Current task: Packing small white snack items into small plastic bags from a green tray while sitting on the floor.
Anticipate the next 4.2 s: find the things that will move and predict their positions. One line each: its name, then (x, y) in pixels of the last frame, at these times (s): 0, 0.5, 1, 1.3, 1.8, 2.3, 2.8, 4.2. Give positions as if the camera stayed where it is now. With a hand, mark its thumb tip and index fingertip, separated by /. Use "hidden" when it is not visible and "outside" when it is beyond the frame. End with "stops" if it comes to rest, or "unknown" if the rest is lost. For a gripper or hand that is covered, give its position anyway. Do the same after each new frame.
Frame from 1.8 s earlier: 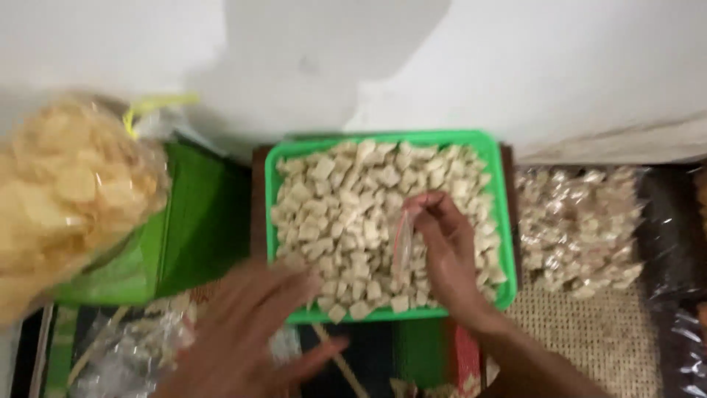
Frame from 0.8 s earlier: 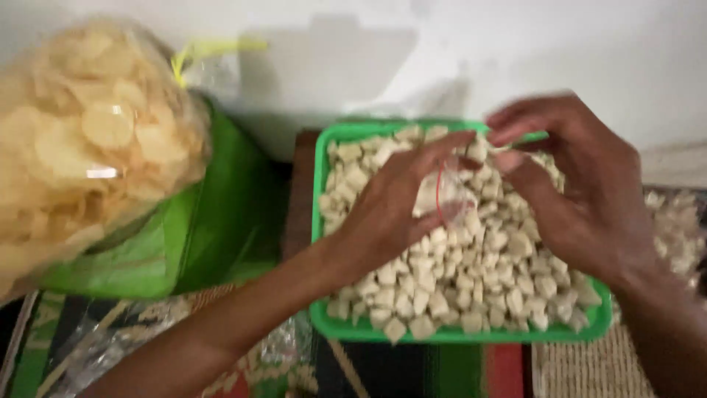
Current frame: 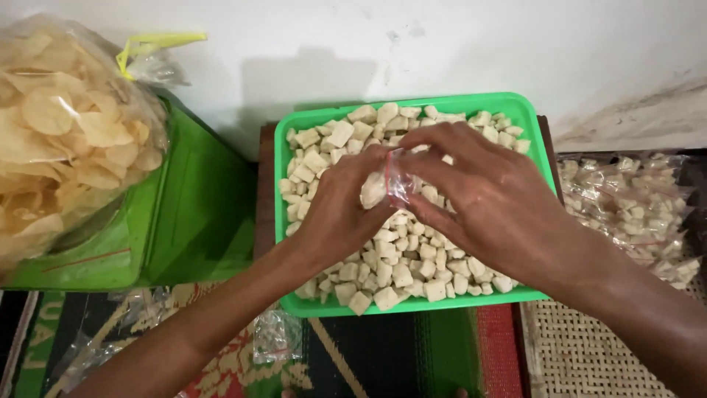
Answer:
small clear zip bag with red seal: (387, 186) (371, 170) (369, 172) (369, 173) (376, 171) (373, 174) (372, 173) (365, 154)
white snack cube: (373, 190) (356, 180) (355, 181) (354, 182) (362, 182) (362, 184) (360, 184) hidden
white snack cube: hidden hidden hidden (427, 167) (401, 161) (381, 171) (386, 171) hidden
left hand: (401, 200)/(403, 164) (396, 185)/(384, 144) (391, 185)/(385, 149) (389, 183)/(382, 150) (381, 190)/(382, 143) (390, 188)/(385, 151) (390, 193)/(387, 152) (384, 176)/(378, 142)
right hand: (410, 193)/(399, 166) (416, 186)/(409, 165) (420, 190)/(415, 176) (426, 181)/(417, 165) (427, 170)/(421, 158) (404, 181)/(401, 166) (396, 183)/(393, 160) (438, 147)/(431, 140)

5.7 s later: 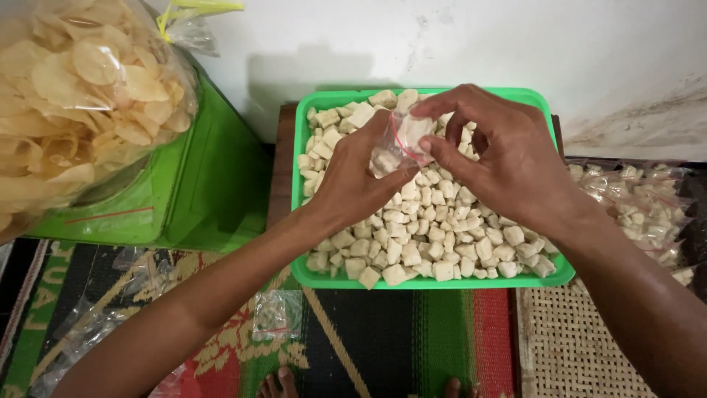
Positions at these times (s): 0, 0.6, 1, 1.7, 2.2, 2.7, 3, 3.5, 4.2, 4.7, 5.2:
small clear zip bag with red seal: (398, 144) (383, 134) (379, 134) (395, 146) (397, 142) (384, 128) (379, 129) (391, 135) (398, 145) (398, 144) (388, 149)
white snack cube: (414, 132) (376, 140) (378, 141) hidden hidden hidden hidden hidden hidden hidden hidden
white snack cube: hidden hidden hidden hidden hidden hidden hidden (431, 133) (412, 143) hidden hidden
left hand: (414, 167)/(407, 129) (408, 153)/(395, 122) (423, 154)/(400, 107) (420, 169)/(411, 125) (427, 167)/(416, 116) (398, 154)/(391, 120) (403, 156)/(389, 123) (403, 163)/(395, 120) (417, 167)/(407, 126) (433, 172)/(413, 122) (416, 178)/(410, 145)
right hand: (428, 145)/(423, 116) (433, 123)/(425, 120) (422, 183)/(426, 173) (418, 146)/(425, 134) (419, 152)/(410, 145) (437, 145)/(430, 144) (408, 193)/(411, 176) (444, 136)/(439, 128) (416, 128)/(417, 134) (417, 142)/(415, 138) (419, 146)/(414, 140)

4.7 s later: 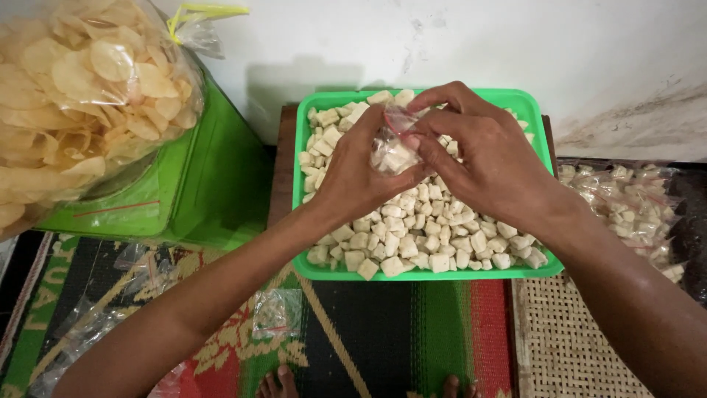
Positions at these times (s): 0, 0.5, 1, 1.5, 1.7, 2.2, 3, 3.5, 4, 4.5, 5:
small clear zip bag with red seal: (395, 144) (386, 148) (390, 136) (395, 142) (400, 149) (407, 157) (407, 158) (406, 149) (404, 140) (402, 140) (407, 151)
white snack cube: hidden hidden hidden (467, 129) (453, 117) (434, 144) (427, 161) (420, 154) (411, 148) (410, 148) (416, 159)
left hand: (429, 170)/(410, 122) (413, 177)/(407, 145) (421, 161)/(407, 144) (424, 170)/(421, 155) (427, 178)/(427, 160) (432, 193)/(418, 178) (430, 189)/(426, 154) (429, 179)/(423, 141) (425, 168)/(417, 137) (424, 161)/(415, 134) (426, 179)/(427, 151)
right hand: (413, 141)/(412, 138) (415, 144)/(410, 139) (479, 191)/(489, 187) (472, 139)/(475, 126) (458, 128)/(470, 111) (441, 150)/(445, 129) (416, 168)/(402, 142) (437, 138)/(433, 135) (463, 118)/(459, 113) (463, 165)/(465, 156) (463, 133)/(458, 118)

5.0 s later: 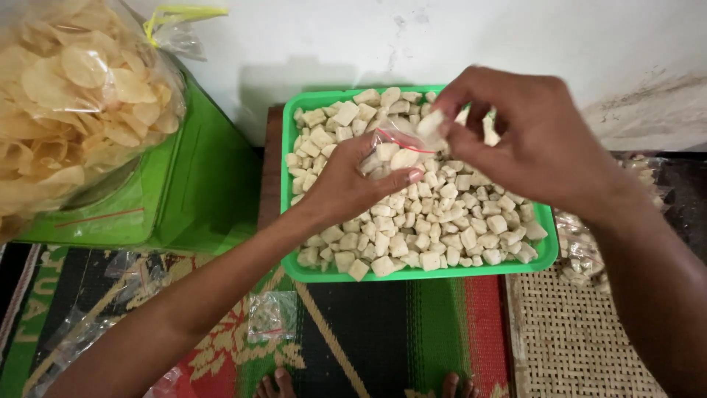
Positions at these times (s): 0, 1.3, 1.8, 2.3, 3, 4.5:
left hand: (414, 178)/(415, 149) (415, 176)/(412, 157) (418, 179)/(411, 138) (417, 175)/(403, 130) (416, 167)/(405, 139) (389, 133)/(383, 130)
right hand: (449, 131)/(443, 116) (408, 153)/(403, 141) (406, 149)/(395, 130) (413, 147)/(404, 130) (417, 136)/(410, 128) (417, 131)/(421, 128)

